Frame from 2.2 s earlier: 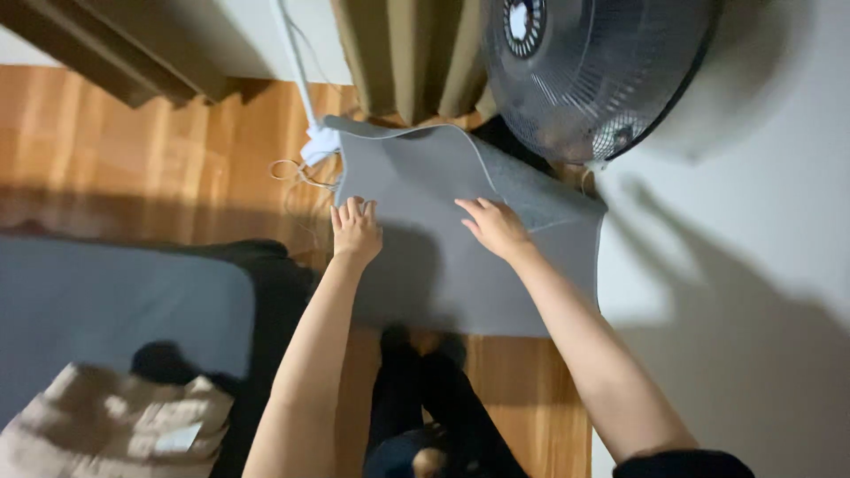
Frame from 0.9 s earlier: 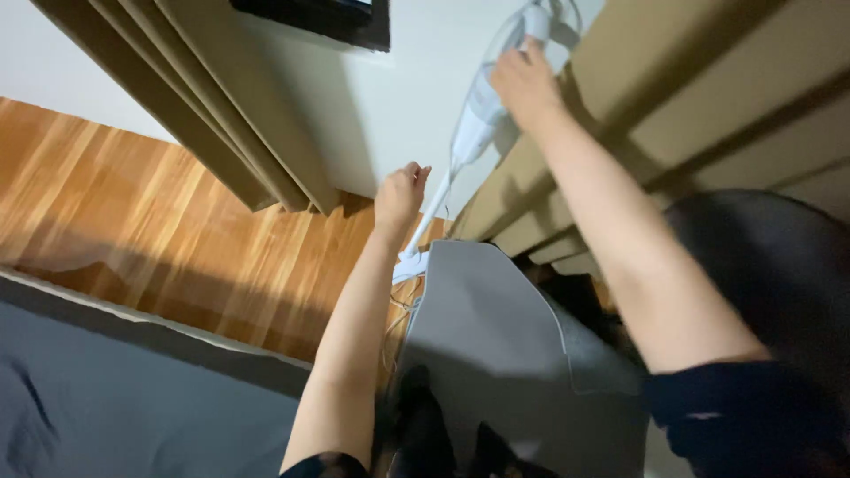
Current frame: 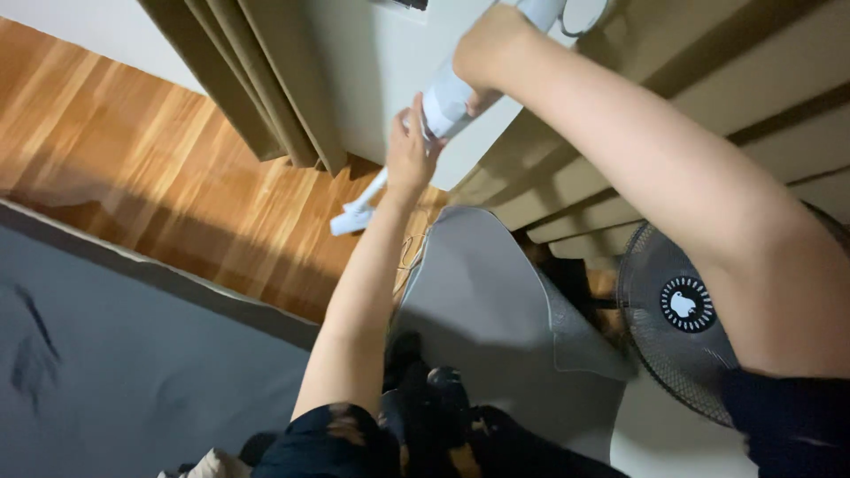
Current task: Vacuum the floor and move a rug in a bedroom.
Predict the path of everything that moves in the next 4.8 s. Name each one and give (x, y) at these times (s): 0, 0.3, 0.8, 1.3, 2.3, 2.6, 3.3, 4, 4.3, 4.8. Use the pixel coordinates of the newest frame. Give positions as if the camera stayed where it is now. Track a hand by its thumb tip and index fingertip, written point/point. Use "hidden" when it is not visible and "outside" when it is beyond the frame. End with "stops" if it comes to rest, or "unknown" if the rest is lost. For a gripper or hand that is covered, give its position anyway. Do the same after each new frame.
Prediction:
white stick vacuum cleaner: (449, 101) (414, 114) (544, 236) (677, 360) outside outside outside outside outside outside
white vacuum power cord: (409, 259) (384, 248) (413, 218) (511, 260) (508, 387) (489, 375) (466, 351) (408, 433) (389, 455) (369, 419)
left hand: (450, 144)/(420, 96) (374, 158)/(367, 118) (454, 290)/(453, 284) (556, 386)/(558, 370) outside outside outside outside outside outside
right hand: (481, 115)/(491, 74) (424, 142)/(479, 107) unknown

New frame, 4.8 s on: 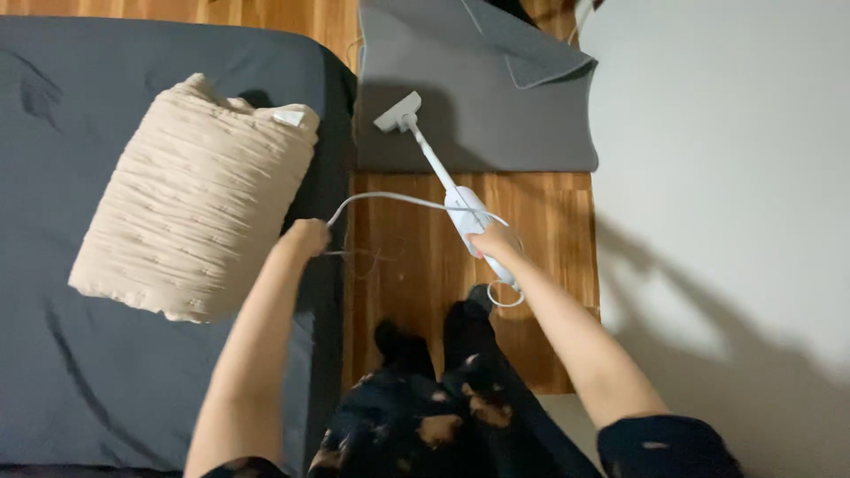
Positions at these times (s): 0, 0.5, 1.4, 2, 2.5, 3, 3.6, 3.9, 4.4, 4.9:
white stick vacuum cleaner: (466, 215) (412, 152) (422, 301) (384, 256) (459, 149) (435, 70) (402, 8) outside (404, 8) (444, 130)
white vacuum power cord: (361, 197) (328, 160) (373, 245) (320, 213) (375, 104) (371, 58) outside outside outside (387, 89)
left hand: (314, 242)/(313, 242) (353, 198)/(350, 219) (372, 262)/(381, 275) (318, 234)/(332, 247) (370, 130)/(386, 144) (370, 88)/(384, 102) (340, 17)/(355, 32) (330, 11)/(345, 24) (330, 22)/(344, 37) (386, 108)/(398, 125)
right hand: (469, 238)/(483, 235) (407, 163)/(403, 165) (428, 329)/(442, 306) (381, 275)/(401, 258) (479, 154)/(491, 137) (441, 82)/(455, 75) (405, 18)/(422, 10) (387, 5)/outside (410, 25)/(424, 11) (452, 157)/(462, 141)

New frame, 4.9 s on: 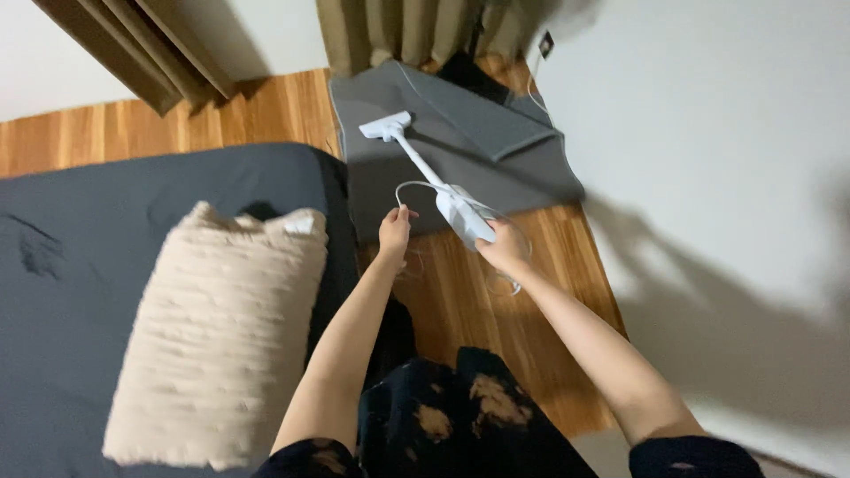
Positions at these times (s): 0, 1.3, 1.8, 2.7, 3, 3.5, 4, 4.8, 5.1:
white stick vacuum cleaner: (461, 215) (648, 311) (611, 242) (652, 426) outside (639, 392) (631, 373) outside outside
white vacuum power cord: (400, 189) (581, 276) (542, 231) (586, 371) (603, 438) (563, 372) (586, 371) outside outside
left hand: (402, 206)/(416, 217) (580, 296)/(575, 305) (538, 250)/(539, 261) (581, 392)/(575, 395) (594, 459)/(586, 455) (550, 391)/(541, 386) (582, 399)/(571, 397) outside outside
right hand: (476, 239)/(480, 221) (656, 333)/(666, 317) (608, 255)/(617, 253) (664, 456)/(670, 444) outside (636, 414)/(633, 406) (641, 393)/(632, 399) outside outside

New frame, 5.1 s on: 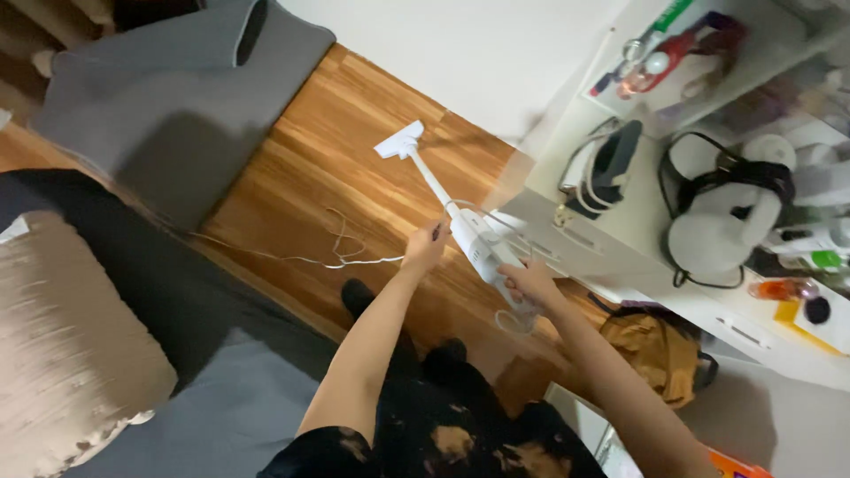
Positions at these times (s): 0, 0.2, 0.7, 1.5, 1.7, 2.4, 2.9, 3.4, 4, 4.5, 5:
white stick vacuum cleaner: (479, 242) (431, 223) (337, 140) (451, 223) (413, 228) (333, 203) (475, 198) (433, 166) (351, 139) (419, 180) (438, 250)
white vacuum power cord: (385, 260) (389, 199) (292, 152) (400, 221) (371, 236) (292, 238) (394, 254) (393, 163) (314, 142) (387, 176) (417, 216)
left hand: (446, 226)/(445, 228) (390, 211)/(391, 213) (301, 169)/(306, 175) (409, 223)/(410, 230) (383, 247)/(386, 257) (309, 250)/(318, 257) (435, 206)/(437, 211) (402, 176)/(404, 182) (329, 153)/(339, 161) (392, 192)/(398, 203) (420, 225)/(424, 238)
right hand: (499, 267)/(501, 271) (456, 250)/(459, 247) (347, 153)/(355, 161) (486, 239)/(485, 234) (433, 245)/(437, 243) (354, 213)/(356, 215) (507, 191)/(516, 197) (433, 195)/(433, 190) (349, 165)/(360, 153) (426, 198)/(436, 204) (430, 263)/(428, 275)

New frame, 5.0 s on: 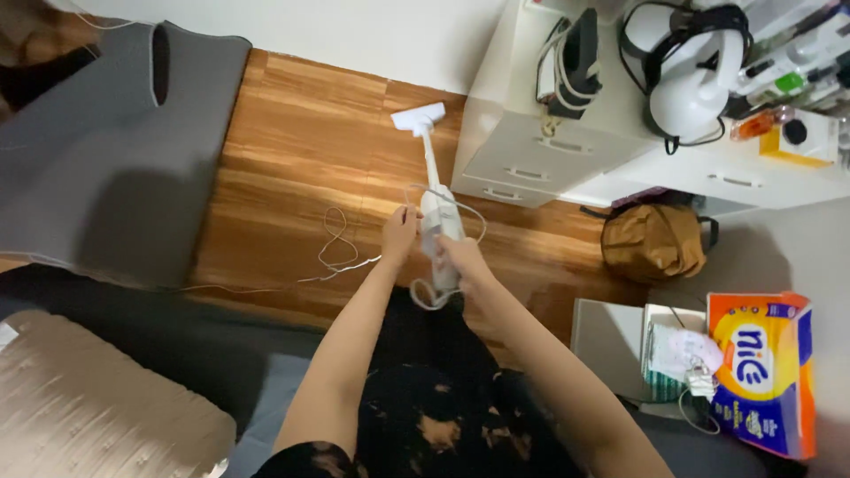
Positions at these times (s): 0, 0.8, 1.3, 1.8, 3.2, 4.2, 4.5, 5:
white stick vacuum cleaner: (440, 220) (452, 206) (421, 211) (419, 214) (311, 164) (187, 40) (35, 8) outside
white vacuum power cord: (406, 197) (384, 193) (367, 190) (324, 200) (207, 173) (141, 178) (191, 232) (75, 227)
left hand: (413, 205)/(420, 215) (384, 210)/(389, 219) (368, 209)/(372, 216) (318, 223)/(326, 235) (209, 195)/(232, 205) (161, 180)/(173, 195) (208, 272)/(201, 289) (95, 249)/(130, 255)
right hand: (437, 235)/(439, 248) (436, 232)/(445, 221) (387, 221)/(392, 224) (383, 247)/(389, 250) (320, 191)/(326, 172) (222, 13)/(212, 19) outside outside

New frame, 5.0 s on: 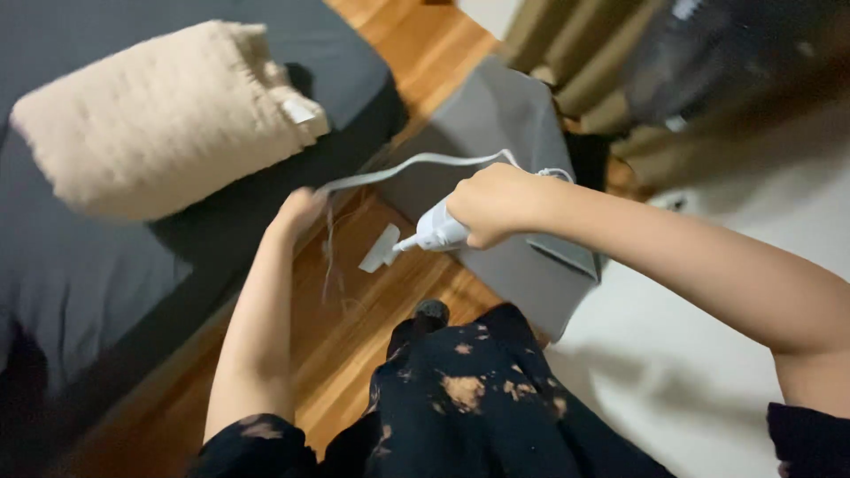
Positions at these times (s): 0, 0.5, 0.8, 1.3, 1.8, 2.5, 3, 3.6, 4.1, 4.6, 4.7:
white stick vacuum cleaner: (444, 224) (476, 182) (511, 192) (432, 264) (495, 191) (330, 347) (271, 350) (366, 130) (386, 188) (431, 393) (434, 400)
white vacuum power cord: (361, 179) outside (445, 122) (398, 171) stops
left hand: (327, 189)/(319, 204) (455, 32)/(448, 30) (448, 147)/(430, 134) (442, 300)/(433, 299) (460, 210)/(458, 208) (327, 361)/(330, 355) (346, 370)/(341, 368) (356, 73)/(321, 52) (396, 135)/(379, 130) (414, 364)/(412, 360) (421, 369)/(418, 365)
right hand: (483, 230)/(482, 219) (517, 182)/(508, 178) (564, 198)/(551, 188) (471, 272)/(464, 254) (530, 176)/(521, 163) (359, 339)/(363, 322) (282, 335)/(290, 321) (378, 72)/(376, 58) (397, 127)/(387, 121) (435, 355)/(427, 342) (444, 365)/(431, 359)

